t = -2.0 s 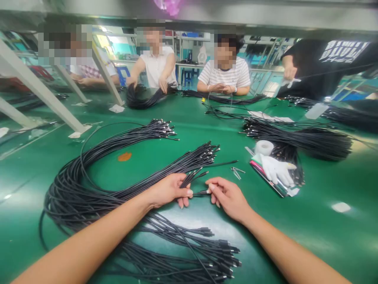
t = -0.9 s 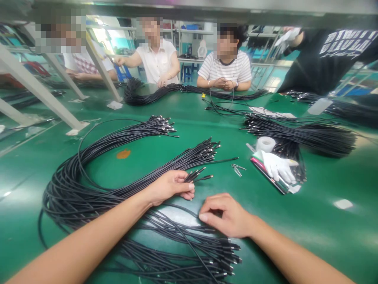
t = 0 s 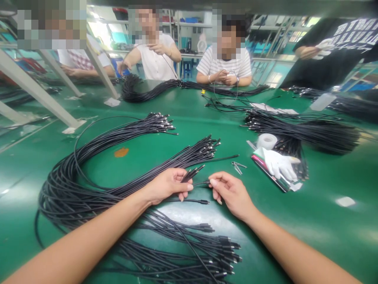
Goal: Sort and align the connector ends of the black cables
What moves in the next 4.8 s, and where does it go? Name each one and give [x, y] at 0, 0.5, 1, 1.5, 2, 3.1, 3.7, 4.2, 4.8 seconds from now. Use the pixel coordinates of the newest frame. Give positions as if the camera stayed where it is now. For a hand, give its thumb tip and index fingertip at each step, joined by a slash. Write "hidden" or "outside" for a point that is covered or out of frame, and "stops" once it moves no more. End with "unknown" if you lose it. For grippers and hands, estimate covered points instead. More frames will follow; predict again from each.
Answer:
bunch of black cables: [190, 177] [190, 178] [190, 180] [189, 181] [190, 181] [193, 184] [194, 185] [195, 190] [195, 193]
left hand: [197, 189]/[190, 186] [197, 188]/[191, 188] [197, 191]/[193, 187] [198, 198]/[191, 188] [197, 193]/[191, 187] [199, 191]/[193, 191] [199, 190]/[191, 192] [198, 191]/[195, 190] [197, 199]/[194, 191]
right hand: [211, 181]/[209, 182] [211, 178]/[213, 189] [207, 187]/[205, 188] [203, 191]/[199, 189] [208, 183]/[201, 185] [206, 187]/[204, 182] [205, 188]/[205, 183] [204, 190]/[208, 193] [201, 192]/[198, 190]

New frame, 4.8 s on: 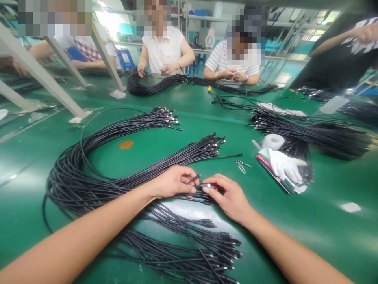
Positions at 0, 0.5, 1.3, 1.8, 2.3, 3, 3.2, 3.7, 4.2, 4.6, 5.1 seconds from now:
bunch of black cables: [198, 189] [198, 191] [197, 194] [198, 195] [196, 196] [195, 195] [193, 206] [191, 229] stops
bunch of black cables: hidden hidden hidden hidden hidden hidden hidden [191, 156] [192, 151] [198, 152] [222, 172]
left hand: [200, 194]/[197, 186] [202, 191]/[198, 185] [201, 196]/[200, 191] [199, 196]/[197, 189] [199, 193]/[195, 189] [184, 204]/[190, 194] [177, 209]/[181, 208] [179, 194]/[178, 190] [180, 162]/[180, 160] [187, 160]/[181, 159] [215, 187]/[209, 180]
right hand: [205, 187]/[202, 185] [208, 184]/[204, 189] [203, 190]/[199, 188] [205, 187]/[204, 193] [215, 175]/[213, 179] [210, 178]/[208, 182] [210, 179]/[208, 183] [205, 186]/[201, 191] [197, 211]/[191, 211] [200, 207]/[194, 209] [220, 186]/[213, 171]

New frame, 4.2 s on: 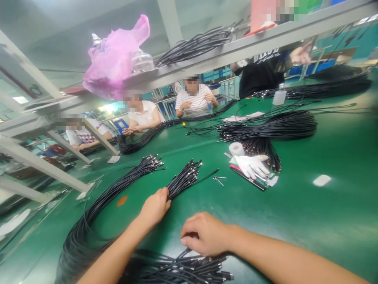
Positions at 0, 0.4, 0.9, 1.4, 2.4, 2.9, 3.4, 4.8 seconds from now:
bunch of black cables: [174, 187] [173, 187] [186, 199] [184, 198] stops
left hand: [168, 200]/[168, 199] [168, 197]/[163, 198] [188, 214]/[187, 208] [189, 209]/[189, 208] [190, 209]/[186, 208] [191, 211]/[187, 209] stops
right hand: [185, 243]/[181, 246] [186, 239]/[182, 242] [187, 211]/[186, 199] [197, 190]/[195, 188] [199, 197]/[199, 196] [197, 205]/[198, 198] [197, 198]/[202, 195] [195, 204]/[201, 200]

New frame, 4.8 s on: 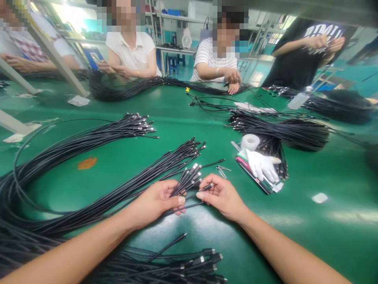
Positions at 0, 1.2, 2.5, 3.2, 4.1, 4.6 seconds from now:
right hand: [197, 196]/[202, 191] [197, 198]/[199, 191] [200, 191]/[199, 186] [199, 193]/[199, 187] [196, 199]/[195, 195] [196, 199]/[198, 205]

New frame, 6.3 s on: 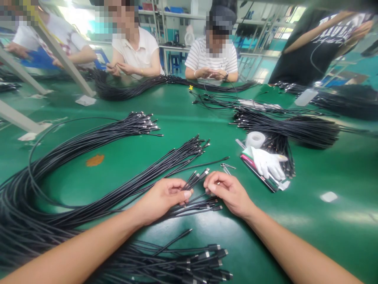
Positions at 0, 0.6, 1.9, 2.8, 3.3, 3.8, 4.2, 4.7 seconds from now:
bunch of black cables: [189, 186] [189, 188] [190, 189] [193, 192] [193, 194] [193, 195] [193, 197] [193, 200]
left hand: [195, 194]/[191, 200] [195, 197]/[190, 196] [195, 197]/[188, 198] [196, 201]/[190, 202] [195, 197]/[189, 198] [195, 194]/[186, 203] [194, 193]/[189, 200] [194, 196]/[189, 192]
right hand: [209, 186]/[210, 189] [205, 187]/[207, 181] [207, 184]/[208, 183] [210, 176]/[206, 185] [208, 177]/[205, 185] [208, 176]/[204, 186] [203, 185]/[208, 192] [202, 190]/[208, 189]

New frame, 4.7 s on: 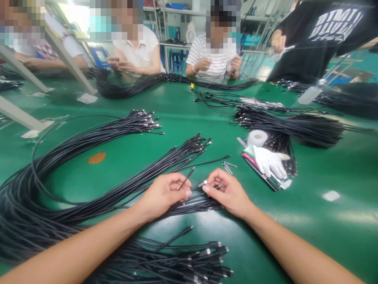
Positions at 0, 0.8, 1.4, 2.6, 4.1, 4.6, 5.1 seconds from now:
bunch of black cables: [194, 197] [193, 201] [193, 205] [193, 209] [195, 208] [196, 208] [195, 224]
left hand: [195, 194]/[190, 190] [194, 193]/[192, 190] [194, 186]/[195, 193] [192, 200]/[194, 203] [198, 203]/[195, 202] [197, 197]/[196, 202] [194, 212]/[196, 216]
right hand: [203, 188]/[209, 187] [201, 193]/[200, 185] [203, 189]/[204, 188] [204, 192]/[198, 181] [202, 197]/[204, 187] [204, 194]/[205, 195] [200, 214]/[199, 221]

